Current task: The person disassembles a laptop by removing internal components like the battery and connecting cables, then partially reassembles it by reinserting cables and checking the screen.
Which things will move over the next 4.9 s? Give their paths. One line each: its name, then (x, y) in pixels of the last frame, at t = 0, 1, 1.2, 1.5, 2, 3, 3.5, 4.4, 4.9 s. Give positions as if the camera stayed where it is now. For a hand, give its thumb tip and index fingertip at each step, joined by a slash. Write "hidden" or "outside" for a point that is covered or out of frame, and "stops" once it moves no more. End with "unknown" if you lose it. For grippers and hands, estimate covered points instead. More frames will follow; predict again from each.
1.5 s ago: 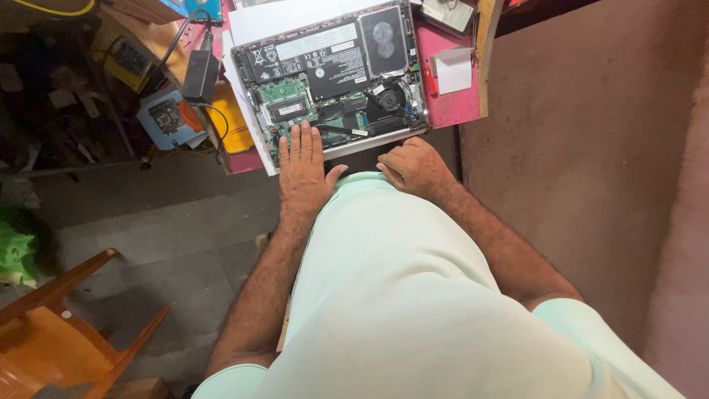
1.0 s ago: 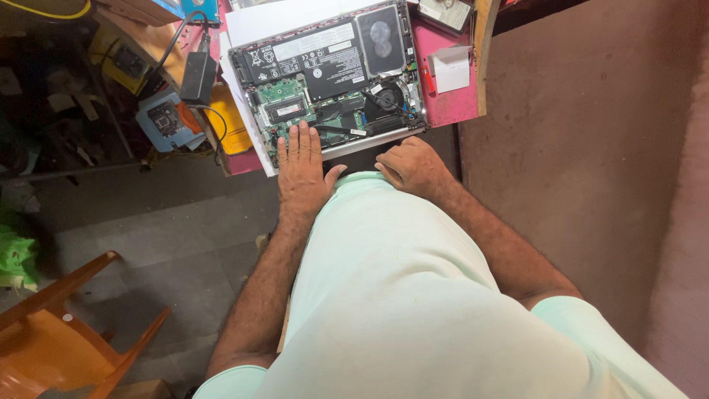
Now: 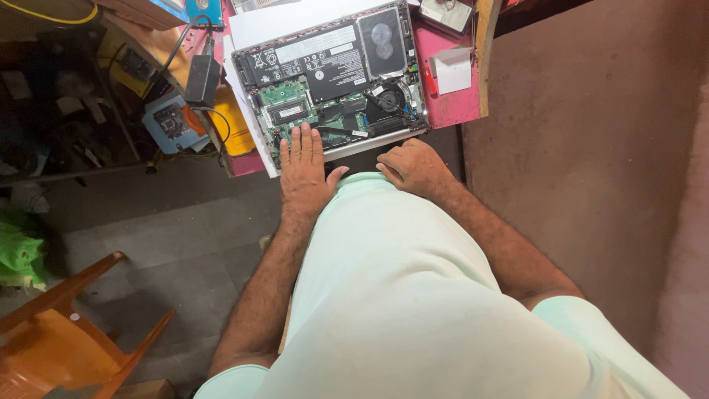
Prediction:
black charger cable with plug: hidden hidden hidden (436, 124) (437, 127) (456, 126) (454, 134) (454, 138) (460, 144)
left hand: (346, 170)/(312, 130) (345, 169)/(312, 130) (345, 169)/(313, 130) (345, 168)/(313, 128) (348, 160)/(323, 126) (430, 131)/(423, 128) (425, 134)/(415, 132) (426, 137)/(416, 134) (430, 132)/(422, 130)
right hand: (380, 170)/(383, 165) (388, 162)/(390, 158) (440, 115)/(442, 112) (442, 128)/(434, 113) (426, 137)/(424, 130) (439, 133)/(439, 128) (432, 133)/(431, 129) (433, 138)/(433, 133) (446, 146)/(446, 141)

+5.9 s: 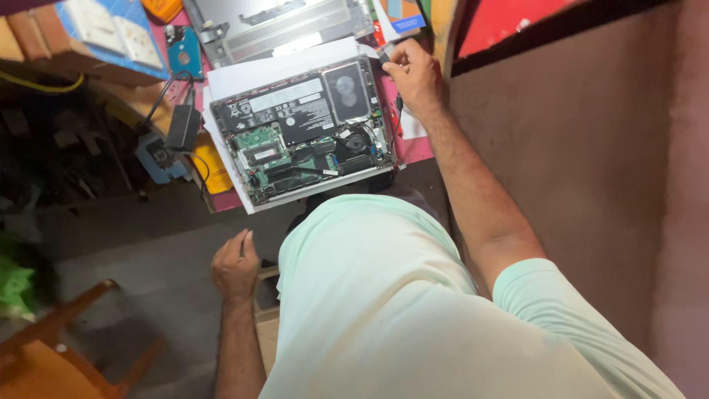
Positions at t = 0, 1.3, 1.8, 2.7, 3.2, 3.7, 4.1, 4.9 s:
left hand: (250, 234)/(247, 232) (281, 287)/(277, 287) (279, 274)/(276, 274) (252, 163)/(221, 150) (254, 155)/(229, 148) (252, 157)/(232, 149) (265, 168)/(246, 151) (260, 162)/(259, 158)
right hand: (387, 66)/(394, 60) (376, 82)/(384, 79) (402, 108)/(412, 108) (276, 142)/(278, 125) (279, 143)/(277, 124) (284, 144)/(277, 124) (284, 136)/(274, 126) (344, 173)/(344, 166)

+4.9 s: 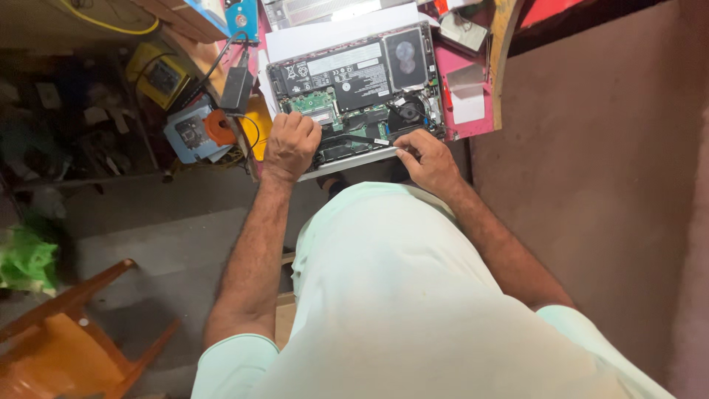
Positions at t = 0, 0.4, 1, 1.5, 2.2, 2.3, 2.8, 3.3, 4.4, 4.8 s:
RAM module: (318, 116) (325, 116) (316, 152) (315, 157) (308, 131) (308, 131) (320, 144) (323, 147) (303, 130) (303, 128)
left hand: (314, 134)/(314, 129) (324, 139)/(324, 134) (313, 159)/(315, 161) (306, 156)/(313, 155) (301, 133)/(310, 140) (301, 133)/(310, 141) (317, 153)/(324, 161) (326, 153)/(337, 157) (308, 140)/(314, 146) (309, 142)/(314, 147)
right hand: (398, 151)/(398, 144) (393, 154)/(393, 148) (334, 157)/(333, 160) (328, 158)/(335, 160) (323, 133)/(335, 124) (323, 133)/(335, 124) (335, 148)/(334, 126) (327, 132)/(323, 126) (321, 139)/(313, 132) (325, 142)/(311, 130)

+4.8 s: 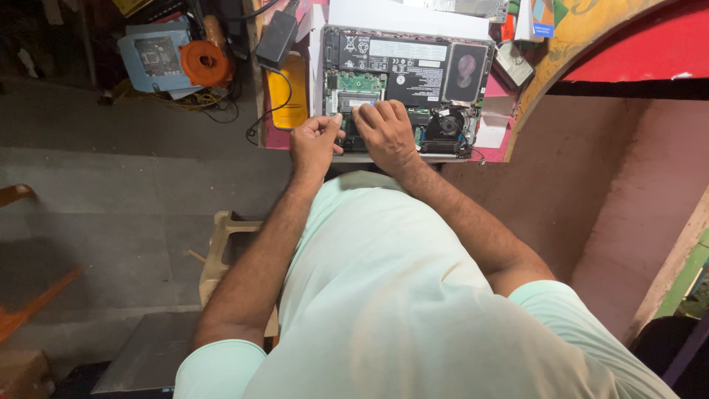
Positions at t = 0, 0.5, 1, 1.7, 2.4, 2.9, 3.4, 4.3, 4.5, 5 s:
left hand: (339, 117)/(340, 124) (321, 125)/(323, 127) (316, 137)/(316, 138) (348, 111)/(322, 104) (357, 136)/(336, 112) (370, 147)/(369, 114) (371, 154)/(364, 119) (382, 155)/(384, 131) (380, 157)/(381, 135) (356, 165)/(354, 143)
right hand: (364, 124)/(355, 106) (365, 128)/(360, 101) (428, 136)/(426, 122) (365, 141)/(368, 113) (414, 118)/(416, 104) (390, 121)/(383, 115) (467, 114)/(464, 97) (462, 167)/(469, 154) (466, 163)/(469, 155) (464, 160)/(470, 150)

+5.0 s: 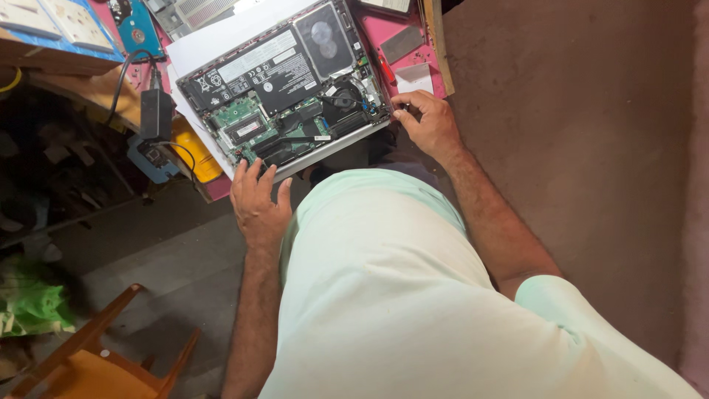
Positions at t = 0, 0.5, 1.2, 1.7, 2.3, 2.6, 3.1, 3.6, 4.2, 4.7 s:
black charger cable with plug: (403, 106) (412, 108) (403, 135) (393, 130) (444, 111) (462, 93) (463, 127) (410, 123) (405, 121) (402, 121)
left hand: (288, 182)/(273, 167) (276, 190)/(259, 176) (352, 165)/(347, 143) (360, 160)/(360, 138) (405, 110)/(414, 120) (436, 140)/(437, 131) (416, 165)/(417, 157) (396, 122)/(402, 109) (394, 121)/(399, 114) (394, 122)/(396, 113)
right hand: (395, 113)/(395, 100) (408, 116)/(407, 97) (399, 145)/(402, 136) (391, 122)/(384, 141) (426, 162)/(417, 168) (417, 183)/(411, 179) (477, 107)/(466, 97) (407, 131)/(413, 122) (399, 128)/(406, 127) (397, 130)/(403, 128)

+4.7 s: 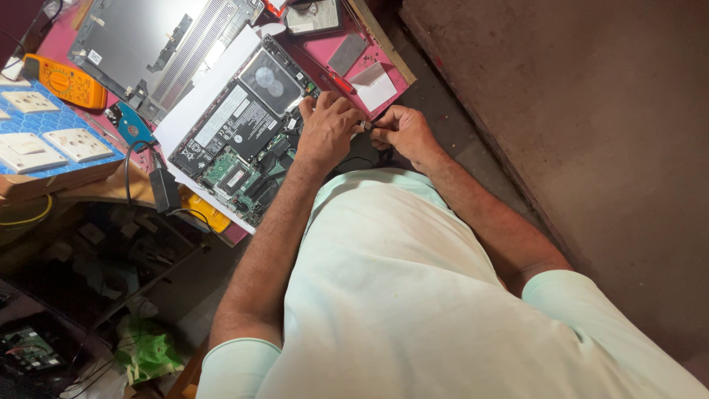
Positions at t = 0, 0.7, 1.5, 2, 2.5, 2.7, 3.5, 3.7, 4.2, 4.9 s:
left hand: (361, 129)/(361, 119) (354, 130)/(362, 125) (293, 287)/(293, 280) (339, 346)/(341, 331) (345, 346)/(346, 332) (345, 346)/(346, 332) (248, 220)/(216, 216) (252, 199)/(191, 203) (247, 188)/(178, 197) (249, 187)/(186, 194)
right hand: (373, 132)/(379, 128) (367, 131)/(374, 127) (429, 145)/(430, 125) (419, 223)/(394, 211) (412, 214)/(388, 206) (413, 212)/(389, 205) unknown

